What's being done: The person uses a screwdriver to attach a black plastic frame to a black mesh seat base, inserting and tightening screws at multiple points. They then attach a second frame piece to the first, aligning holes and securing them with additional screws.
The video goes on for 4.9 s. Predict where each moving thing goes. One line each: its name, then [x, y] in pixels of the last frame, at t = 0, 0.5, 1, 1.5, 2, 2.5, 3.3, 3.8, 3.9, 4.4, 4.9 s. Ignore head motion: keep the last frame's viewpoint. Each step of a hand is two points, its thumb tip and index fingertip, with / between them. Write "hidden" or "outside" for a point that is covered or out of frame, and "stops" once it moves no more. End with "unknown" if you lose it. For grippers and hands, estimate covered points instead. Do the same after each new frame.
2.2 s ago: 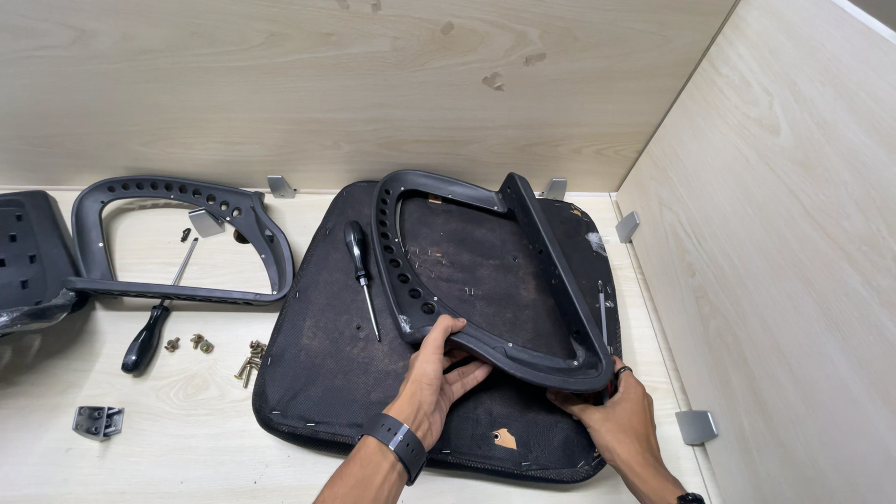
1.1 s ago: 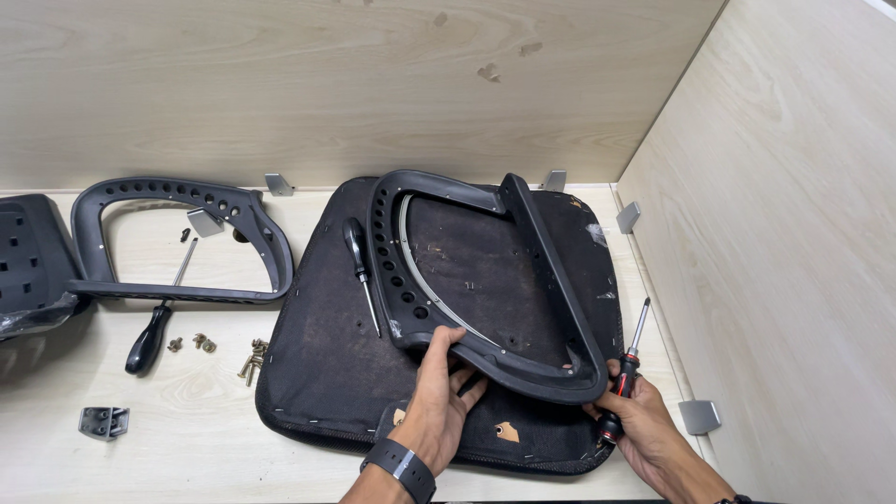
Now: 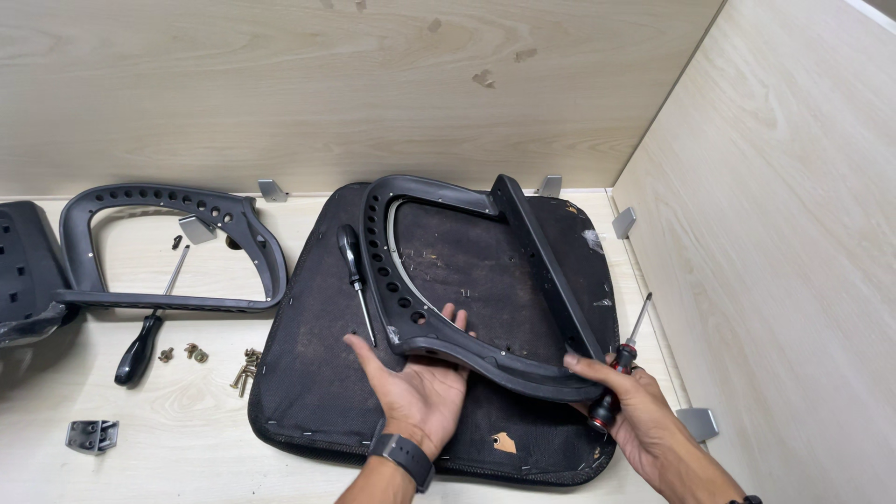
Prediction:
red and black screwdriver: [622, 364] [618, 360] [614, 366] [614, 369] [621, 373] [623, 383] [621, 390] [616, 388] [614, 389] [614, 383] [613, 375]
left hand: [342, 343]/[433, 321] [360, 326]/[430, 298] [366, 336]/[433, 297] [450, 343]/[459, 314] [466, 353]/[470, 325] [469, 372]/[486, 345] [494, 353]/[489, 344] [499, 356]/[488, 350] [500, 358]/[489, 348] [499, 347]/[496, 350] [500, 348]/[502, 349]
right hand: [578, 355]/[574, 369] [578, 378]/[569, 374] [576, 379]/[559, 377] [576, 378]/[556, 378] [576, 378]/[566, 381] [578, 381]/[573, 387] [579, 387]/[571, 387] [578, 378]/[572, 395] [579, 377]/[573, 395] [573, 381]/[571, 393] [574, 376]/[578, 383]

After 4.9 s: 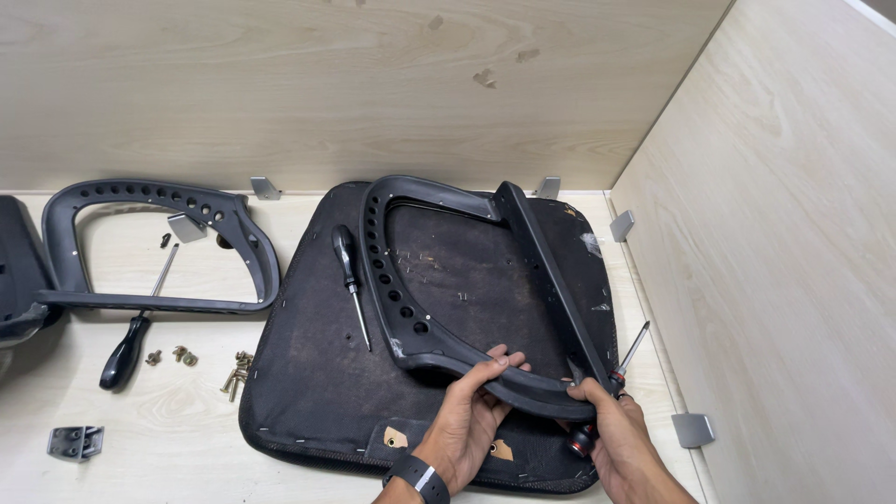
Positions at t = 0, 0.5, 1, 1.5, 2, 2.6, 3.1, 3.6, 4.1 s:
left hand: [501, 360]/[501, 358] [507, 378]/[489, 354] [502, 367]/[488, 357] [513, 381]/[515, 390] [511, 385]/[508, 377] [508, 391]/[507, 369] [507, 385]/[500, 372] [503, 376]/[511, 379] [507, 381]/[511, 383]
right hand: [574, 386]/[577, 393] [576, 393]/[567, 396] [572, 392]/[563, 399] [568, 396]/[555, 399] [569, 396]/[556, 399] [567, 404]/[553, 393] [569, 398]/[558, 394] [572, 391]/[573, 396] [574, 391]/[579, 401]

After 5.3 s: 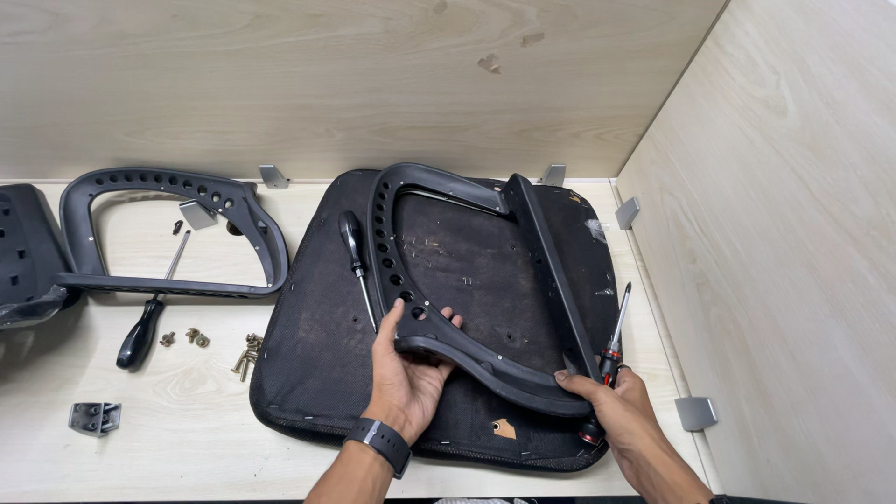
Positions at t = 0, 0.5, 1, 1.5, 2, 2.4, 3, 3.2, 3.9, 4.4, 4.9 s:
left hand: [398, 304]/[428, 320] [407, 303]/[429, 318] [392, 323]/[456, 333] [385, 328]/[461, 329] [499, 369]/[539, 351] [520, 373]/[526, 347] [527, 373]/[529, 351] [525, 371]/[529, 351] [518, 373]/[518, 348] [517, 373]/[521, 352] [510, 370]/[519, 349]

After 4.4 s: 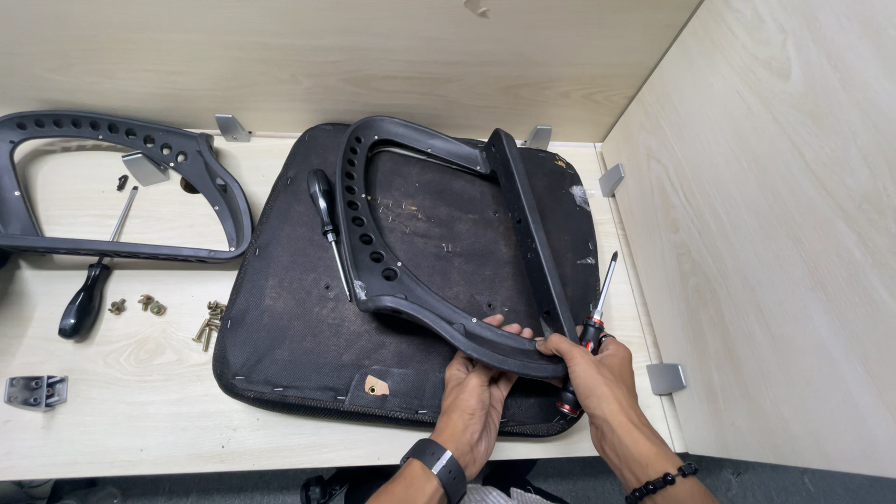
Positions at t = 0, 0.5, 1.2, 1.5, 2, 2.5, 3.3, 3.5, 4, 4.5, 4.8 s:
red and black screwdriver: [592, 332] [591, 332] [588, 327] [584, 327] [582, 326] [583, 321] [578, 316] [577, 317] [577, 318] [562, 325] [562, 325]
curved silver trim strip: hidden [376, 218] [375, 215] [375, 214] [374, 212] [373, 209] [371, 203] stops
left hand: [496, 342]/[500, 321] [488, 339]/[497, 318] [475, 337]/[490, 315] [469, 334]/[480, 308] [466, 328]/[475, 308] [456, 324]/[463, 301] [450, 325]/[467, 305] [445, 324]/[467, 307] [436, 318]/[469, 322] [488, 341]/[479, 333] [479, 330]/[469, 331]
right hand: [542, 343]/[561, 354] [542, 340]/[561, 354] [543, 339]/[555, 347] [539, 339]/[545, 352] [536, 338]/[548, 346] [534, 336]/[552, 344] [530, 334]/[550, 343] [529, 335]/[548, 341] [532, 333]/[545, 340] [522, 340]/[533, 352] [544, 313]/[517, 337]

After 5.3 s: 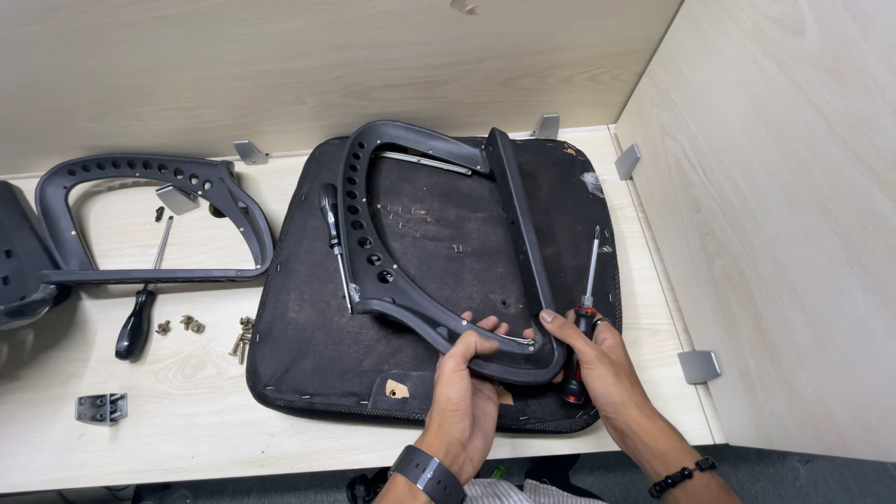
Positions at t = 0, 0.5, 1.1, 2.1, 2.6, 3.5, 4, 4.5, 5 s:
black plastic armrest frame with scuffed corner: [452, 249] [450, 249] [506, 251] [489, 247] [492, 248] [487, 250] [491, 240] [467, 228] [476, 266]
black plastic armrest frame: [154, 221] [154, 221] [154, 221] [154, 221] [154, 221] [154, 221] [154, 221] [117, 215] [234, 196]
red and black screwdriver: [585, 316] [597, 294] [695, 295] [650, 324] [638, 326] [626, 325] [642, 299] [570, 307] [582, 300]
curved silver trim strip: [374, 210] [381, 228] [388, 244] [132, 210] [362, 205] [247, 215] [224, 231] stops
left hand: [488, 332]/[468, 313] [355, 305]/[443, 297] [410, 344]/[421, 339] [145, 379]/[174, 386] [400, 270]/[417, 270] [358, 318]/[344, 311] [234, 282]/[216, 251] [205, 259]/[195, 254] [309, 275]/[312, 265]
right hand: [547, 309]/[547, 337] [558, 304]/[563, 333] [648, 287]/[653, 316] [611, 307]/[609, 330] [598, 318]/[603, 359] [572, 337]/[601, 356] [594, 308]/[617, 333] [527, 317]/[543, 345] [537, 306]/[553, 339]

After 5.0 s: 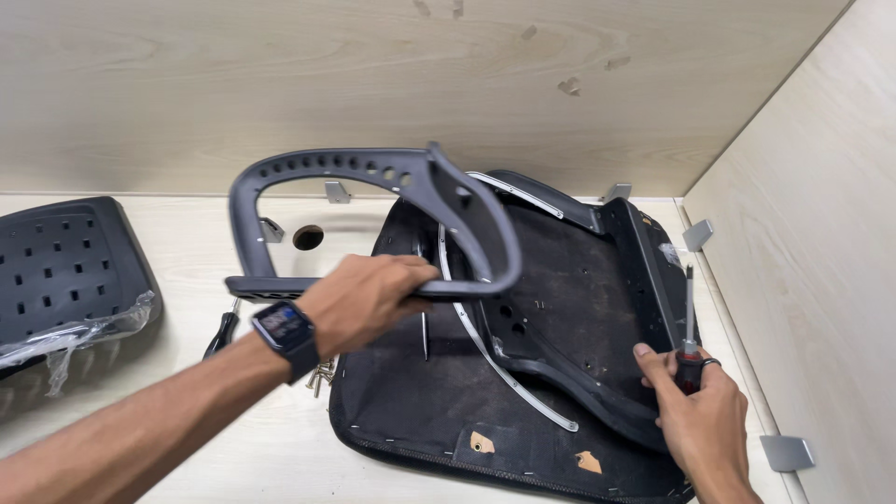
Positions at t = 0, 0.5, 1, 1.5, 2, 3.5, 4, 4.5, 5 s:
black plastic armrest frame: [375, 224] [568, 290] [540, 320] [567, 309] [548, 296] [571, 284] stops
red and black screwdriver: [689, 347] [769, 315] [742, 330] [776, 296] [676, 256] [550, 349] [552, 346] [536, 347] [536, 324]
left hand: [426, 304]/[424, 294] [615, 391]/[621, 375] [639, 436]/[619, 394] [427, 314]/[421, 314] [413, 311]/[424, 308] [483, 352]/[472, 342] [491, 356]/[472, 341] [491, 353]/[474, 344] [491, 353]/[477, 345]
right hand: [641, 350]/[654, 384] [697, 329]/[730, 355] [680, 344]/[711, 366] [708, 315]/[750, 334] [667, 285]/[696, 284] [574, 350]/[545, 345] [570, 357]/[556, 331] [543, 349]/[573, 338] [526, 342]/[515, 316]

